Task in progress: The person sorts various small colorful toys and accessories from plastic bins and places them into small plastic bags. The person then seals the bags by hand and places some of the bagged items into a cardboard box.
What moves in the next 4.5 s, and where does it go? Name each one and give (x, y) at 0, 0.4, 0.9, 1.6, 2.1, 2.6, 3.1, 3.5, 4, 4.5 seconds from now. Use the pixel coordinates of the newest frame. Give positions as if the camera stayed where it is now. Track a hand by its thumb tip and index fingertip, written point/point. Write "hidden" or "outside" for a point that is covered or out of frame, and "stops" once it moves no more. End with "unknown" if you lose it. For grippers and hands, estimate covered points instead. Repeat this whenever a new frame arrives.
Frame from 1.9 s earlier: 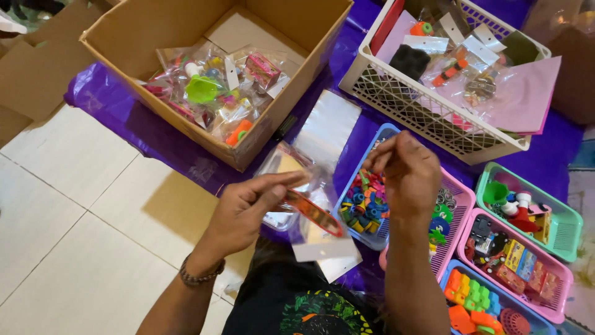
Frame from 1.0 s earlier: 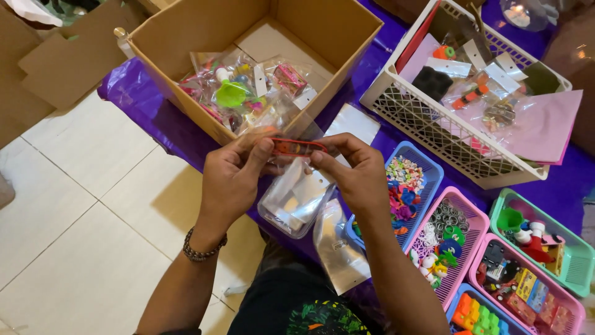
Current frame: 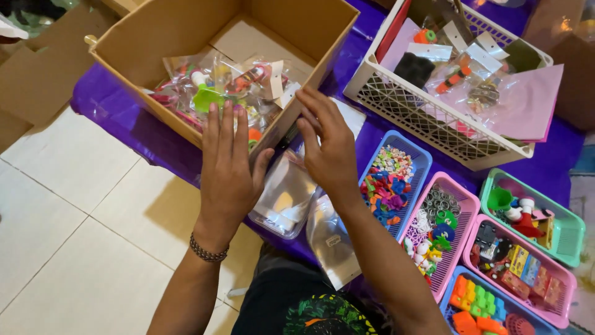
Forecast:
small clear plastic bag: hidden hidden hidden hidden hidden hidden (308, 192) (372, 257) (376, 273) (382, 269)
left hand: (277, 148)/(243, 110) (324, 228)/(325, 219) (355, 288)/(363, 277) (358, 278)/(357, 273) (357, 274)/(355, 270) (303, 198)/(307, 185) (309, 203)/(312, 200) (380, 294)/(384, 256) (370, 258)/(371, 252) (381, 262)/(383, 256)
right hand: (300, 118)/(297, 89) (346, 266)/(340, 252) (373, 303)/(370, 285) (352, 292)/(355, 271) (352, 300)/(356, 273) (361, 286)/(362, 268) (378, 287)/(376, 275) (387, 265)/(388, 261) (399, 265)/(395, 262) (394, 274)/(398, 269)

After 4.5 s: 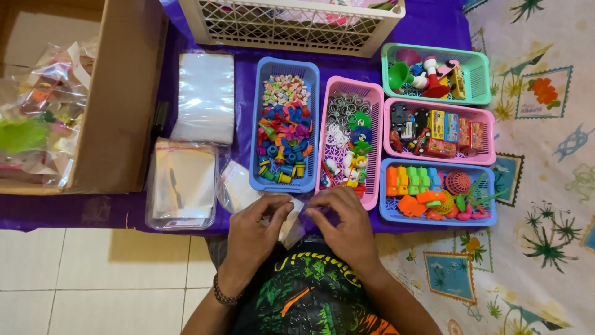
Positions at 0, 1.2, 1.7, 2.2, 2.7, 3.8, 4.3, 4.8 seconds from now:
small clear plastic bag: (294, 210) (266, 215) (254, 217) (260, 216) (229, 213) (236, 210) (261, 201) (262, 204)
yellow toy with green rim: hidden hidden hidden hidden hidden (280, 201) (265, 202) (268, 212)
left hand: (291, 204)/(290, 197) (239, 262)/(233, 177) (249, 216)/(236, 180) (252, 214)/(256, 174) (200, 200)/(207, 166) (229, 207)/(210, 166) (250, 202)/(244, 164) (242, 199)/(253, 162)
right hand: (307, 209)/(308, 203) (292, 218)/(288, 194) (277, 228)/(267, 219) (280, 237)/(273, 209) (294, 198)/(288, 190) (294, 206)/(290, 194) (279, 206)/(271, 204) (303, 203)/(277, 213)

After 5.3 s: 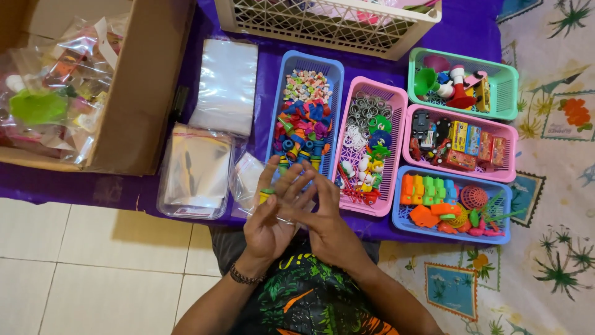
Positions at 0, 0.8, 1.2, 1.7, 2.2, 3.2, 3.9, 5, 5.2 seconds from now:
small clear plastic bag: (282, 199) (240, 197) (266, 196) (287, 198) (290, 202) (292, 194) (288, 196) (297, 198) (308, 195)
yellow toy with green rim: (265, 196) (233, 195) (259, 198) (279, 205) (282, 213) (278, 203) (272, 197) (297, 208) (309, 207)
green toy with yellow rim: hidden (281, 161) (305, 195) (294, 185) (288, 196) (283, 184) (282, 180) (289, 193) (292, 197)
left hand: (271, 199)/(275, 159) (200, 193)/(231, 151) (238, 192)/(256, 156) (271, 194)/(281, 163) (272, 198)/(288, 165) (265, 194)/(295, 159) (283, 201)/(303, 162) (283, 194)/(283, 164) (287, 198)/(283, 163)
right hand: (307, 211)/(276, 216) (282, 167)/(288, 160) (310, 198)/(310, 188) (305, 184)/(308, 182) (299, 189)/(301, 182) (307, 226)/(282, 215) (307, 219)/(286, 191) (348, 186)/(354, 162) (330, 194)/(331, 180)

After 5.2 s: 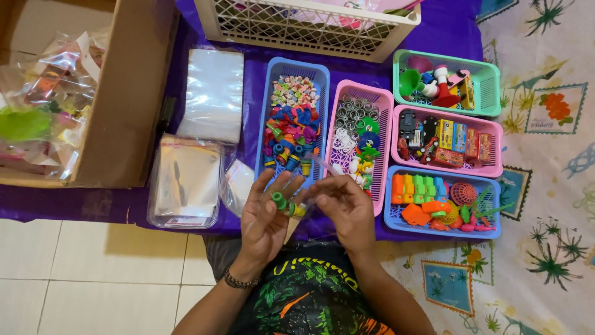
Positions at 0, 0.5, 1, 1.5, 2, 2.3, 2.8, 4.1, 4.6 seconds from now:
small clear plastic bag: (296, 198) (304, 192) (306, 188) (304, 179) (304, 181) (308, 183) (311, 188) (316, 181) (320, 190)
yellow toy with green rim: (297, 210) (316, 202) (318, 200) (320, 193) (312, 194) (319, 195) (322, 201) (326, 197) (333, 209)
green toy with yellow rim: (280, 201) (296, 199) (296, 196) (295, 193) (298, 194) (303, 196) (307, 209) (310, 199) (315, 209)
left hand: (275, 202)/(270, 168) (290, 198)/(282, 178) (306, 206)/(295, 177) (304, 197)/(304, 184) (293, 191)/(296, 186) (297, 190)/(297, 181) (305, 201)/(299, 194) (305, 195)/(305, 170) (314, 205)/(315, 172)
right hand: (317, 196)/(318, 183) (330, 180)/(326, 176) (325, 183)/(327, 170) (318, 194)/(330, 173) (312, 193)/(320, 181) (323, 186)/(326, 182) (326, 183)/(331, 181) (332, 183)/(336, 185) (348, 182)/(341, 192)

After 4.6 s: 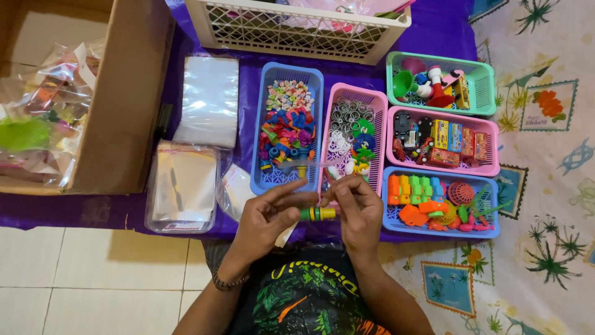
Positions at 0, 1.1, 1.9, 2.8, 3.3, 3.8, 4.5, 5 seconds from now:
small clear plastic bag: (312, 195) (317, 199) (320, 211) (317, 219) (308, 225) (292, 205) (308, 203) (316, 204)
yellow toy with green rim: (325, 213) (328, 213) (320, 228) (313, 236) (307, 235) (298, 215) (317, 218) (323, 219)
green toy with yellow rim: (308, 214) (310, 216) (304, 215) (297, 225) (294, 230) (281, 214) (296, 216) (302, 218)
left hand: (306, 210)/(307, 177) (307, 208)/(305, 170) (327, 195)/(330, 183) (324, 210)/(329, 194) (307, 204)/(308, 184) (285, 188)/(290, 177) (290, 187)/(301, 178) (295, 186)/(297, 177)
right hand: (340, 186)/(334, 196) (342, 186)/(339, 183) (326, 189)/(336, 172) (330, 192)/(331, 192) (402, 179)/(405, 180) (321, 246)/(319, 238) (336, 184)/(335, 179) (348, 182)/(347, 173)

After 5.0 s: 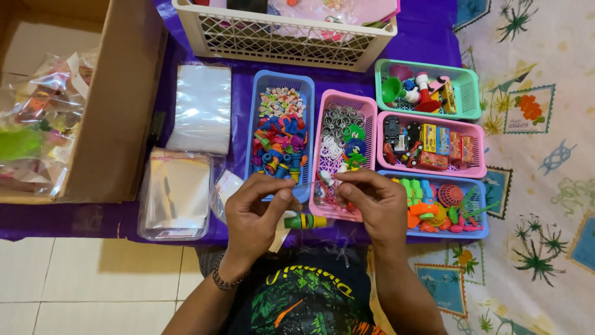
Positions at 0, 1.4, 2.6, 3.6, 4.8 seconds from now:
small clear plastic bag: (310, 207) (345, 205) (247, 257) (96, 129) hidden
yellow toy with green rim: (317, 221) (343, 205) (264, 262) (105, 114) hidden
green toy with yellow rim: (297, 221) (326, 204) (239, 268) (91, 141) hidden
left hand: (289, 190)/(291, 181) (316, 211)/(319, 202) (233, 237)/(231, 223) (109, 188)/(47, 177) (274, 243)/(269, 231)
right hand: (341, 185)/(339, 176) (392, 211)/(384, 211) (372, 210)/(370, 195) (107, 118)/(100, 89) (293, 246)/(287, 240)

